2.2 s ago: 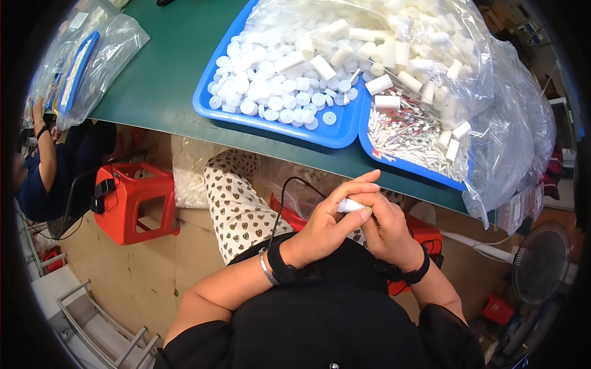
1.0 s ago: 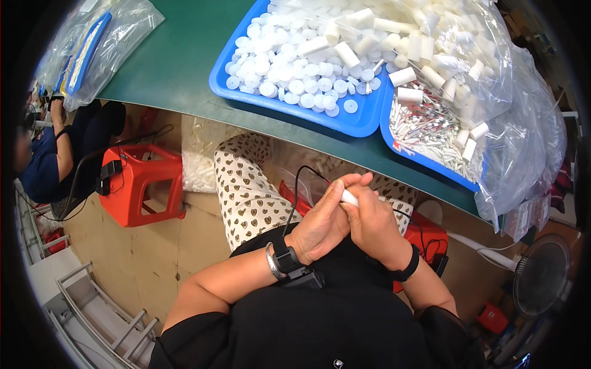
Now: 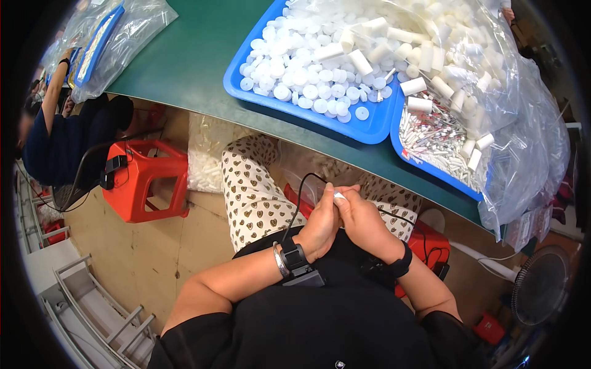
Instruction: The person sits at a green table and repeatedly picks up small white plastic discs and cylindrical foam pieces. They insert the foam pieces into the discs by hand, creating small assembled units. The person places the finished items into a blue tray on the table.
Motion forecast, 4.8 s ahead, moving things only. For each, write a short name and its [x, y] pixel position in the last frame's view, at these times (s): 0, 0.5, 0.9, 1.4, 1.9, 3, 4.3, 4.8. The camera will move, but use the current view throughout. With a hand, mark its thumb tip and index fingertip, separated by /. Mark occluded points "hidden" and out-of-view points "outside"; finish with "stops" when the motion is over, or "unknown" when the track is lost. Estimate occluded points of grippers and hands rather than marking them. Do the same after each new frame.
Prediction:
white plastic disc: [362, 113] [362, 113] [361, 127] [360, 148] [358, 170] [379, 182] [380, 169] [378, 161]
white pin with red wires: hidden hidden hidden [438, 147] [398, 178] [389, 185] [390, 182] [392, 172]
left hand: [330, 183]/[356, 189] [334, 178]/[342, 177] [366, 123]/[371, 112] [382, 110]/[379, 106] [349, 151]/[367, 159] [370, 177]/[380, 170] [370, 165]/[383, 162] [370, 157]/[381, 150]
right hand: [337, 200]/[338, 194] [363, 202]/[365, 191] [430, 144]/[429, 137] [436, 154]/[444, 146] [405, 186]/[409, 178] [396, 193]/[401, 194] [448, 159]/[450, 159] [421, 189]/[425, 184]

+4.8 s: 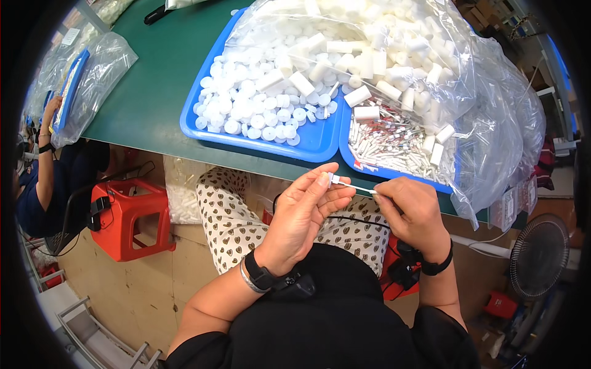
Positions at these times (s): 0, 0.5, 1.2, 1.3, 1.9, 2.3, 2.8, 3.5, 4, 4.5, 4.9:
white plastic disc: [331, 177] [349, 190] [340, 185] [348, 189] [348, 194] [345, 199] [329, 201] [320, 195] [318, 201] [331, 217] [327, 201]
white pin with red wires: [347, 184] [359, 198] [351, 199] [359, 205] [359, 204] [352, 210] [358, 223] [358, 204] hidden hidden hidden
thin white sleeve: [374, 192] [365, 202] [358, 206] [364, 212] [364, 209] hidden hidden hidden hidden hidden hidden
white foam cylinder: [445, 134] [445, 134] [404, 175] [375, 199] [352, 203] [355, 210] [349, 211] [338, 199] [333, 201] [343, 218] [340, 203]
clear glass tube: hidden hidden hidden hidden hidden hidden hidden [373, 207] [355, 202] hidden hidden
left hand: [321, 176]/[335, 165] [343, 192]/[353, 175] [329, 183]/[348, 171] [337, 187]/[356, 177] [336, 193]/[350, 185] [345, 205]/[352, 188] [345, 198]/[350, 200] [334, 186]/[341, 191] [338, 199]/[339, 191] [358, 226]/[364, 189] [322, 187]/[350, 176]
right hand: [380, 196]/[382, 190] [376, 191]/[369, 194] [399, 182]/[410, 171] [363, 206]/[376, 190] [352, 209]/[362, 204] [360, 209]/[361, 206] [464, 179]/[459, 165] [369, 220]/[374, 195] [353, 214]/[359, 195] [345, 224]/[344, 213] [341, 210]/[346, 195]

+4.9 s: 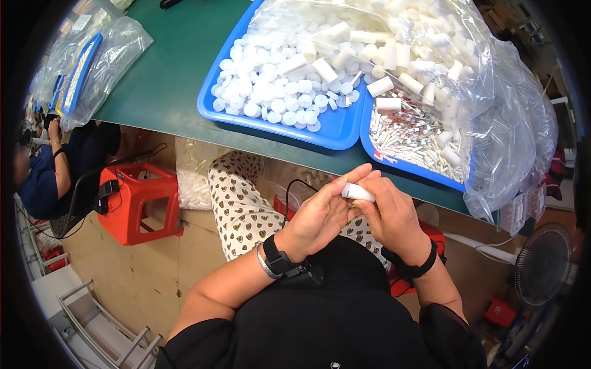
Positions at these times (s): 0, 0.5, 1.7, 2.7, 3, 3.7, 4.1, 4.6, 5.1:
white plastic disc: [345, 190] [333, 196] [323, 197] hidden hidden hidden hidden hidden hidden
white foam cylinder: [359, 193] [344, 201] [333, 204] hidden hidden hidden hidden hidden hidden
white pin with red wires: hidden hidden hidden hidden hidden hidden [453, 143] [395, 171] [388, 178]
left hand: [341, 175]/[369, 166] [330, 181]/[355, 180] [311, 178]/[339, 176] [305, 187]/[317, 194] [328, 193]/[336, 194] [321, 122]/[327, 117] [332, 122]/[337, 111] [343, 152]/[366, 161] [339, 159]/[356, 160]
right hand: [358, 200]/[365, 185] [338, 209]/[344, 194] [340, 191]/[326, 209] [326, 196]/[329, 181] [374, 202]/[370, 194] [435, 148]/[433, 138] [454, 144]/[451, 136] [398, 172]/[394, 165] [387, 180]/[389, 172]

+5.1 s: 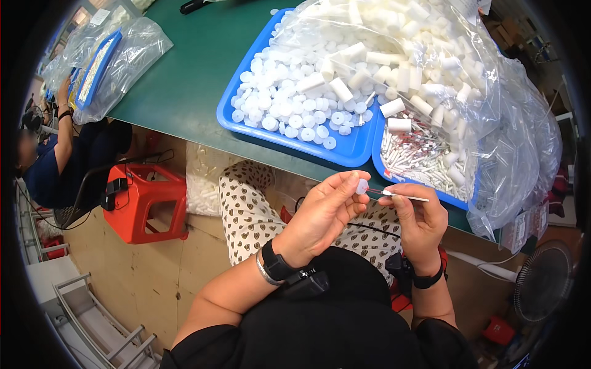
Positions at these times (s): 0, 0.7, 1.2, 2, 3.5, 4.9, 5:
white pin with red wires: [395, 195] [375, 196] [371, 197] [367, 200] [374, 185] [382, 193] [382, 198]
thin white sleeve: hidden hidden hidden hidden [381, 191] [388, 198] [387, 203]
white foam cylinder: [399, 125] [399, 125] [399, 125] [399, 125] [399, 125] [390, 177] [388, 182]
left hand: [351, 176]/[366, 176] [358, 188]/[371, 184] [359, 190]/[373, 189] [344, 183]/[359, 185] [363, 180]/[371, 167] [365, 181]/[380, 171] [367, 189]/[380, 177]
right hand: [394, 197]/[396, 190] [381, 203]/[384, 200] [373, 203]/[373, 203] [437, 175]/[435, 169] [385, 190]/[379, 183] [390, 186]/[387, 168] [389, 190]/[385, 177]

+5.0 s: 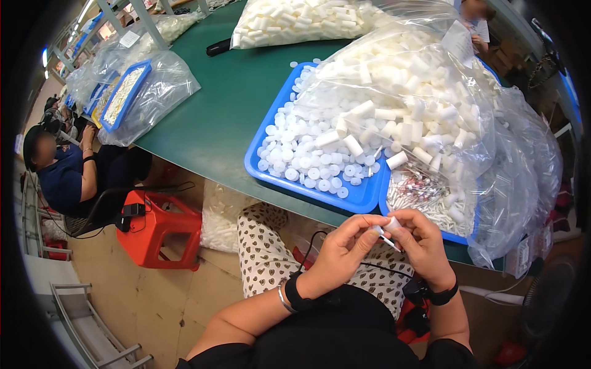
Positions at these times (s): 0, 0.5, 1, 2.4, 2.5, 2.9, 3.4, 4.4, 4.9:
white plastic disc: [376, 229] [377, 228] [376, 239] [352, 231] [351, 232] [353, 240] hidden hidden [352, 240]
white pin with red wires: [386, 239] [387, 237] [396, 266] hidden hidden hidden hidden hidden hidden
white foam cylinder: [392, 225] [386, 239] [386, 249] [367, 234] [365, 233] [366, 242] [376, 251] [360, 248] [358, 246]
left hand: [374, 232]/[385, 221] [371, 228]/[379, 218] [383, 247]/[388, 230] [363, 226]/[367, 225] [366, 228]/[370, 225] [373, 245]/[375, 232] [370, 241]/[383, 224] [353, 232]/[378, 231] [343, 234]/[368, 227]
right hand: [393, 231]/[390, 220] [383, 247]/[388, 236] [436, 229]/[435, 222] [390, 249]/[395, 230] [384, 251]/[389, 233] [380, 255]/[384, 239] [367, 257]/[371, 243] [360, 254]/[366, 242] [353, 253]/[357, 239]

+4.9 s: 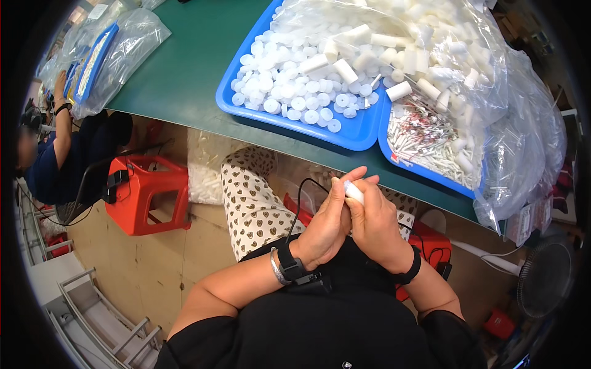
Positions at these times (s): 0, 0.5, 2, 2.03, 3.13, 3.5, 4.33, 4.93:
white plastic disc: [346, 184] [342, 204] hidden hidden hidden hidden hidden hidden
white foam cylinder: [355, 192] [348, 212] hidden hidden hidden hidden hidden hidden
white plastic disc: hidden hidden hidden hidden [367, 169] [370, 171] [362, 170] [356, 159]
white pin with red wires: hidden hidden hidden hidden [395, 178] [393, 181] [376, 181] [372, 169]
left hand: [336, 177]/[365, 170] [337, 185]/[363, 188] [340, 112]/[349, 96] [341, 111]/[350, 95] [357, 157]/[374, 156] [365, 165]/[375, 158] [354, 163]/[369, 161] [348, 155]/[362, 149]
right hand: [349, 200]/[353, 184] [347, 202]/[337, 213] [434, 153]/[432, 142] [436, 152]/[435, 139] [402, 186]/[407, 177] [403, 187]/[407, 180] [424, 158]/[420, 149] [416, 171]/[418, 165]

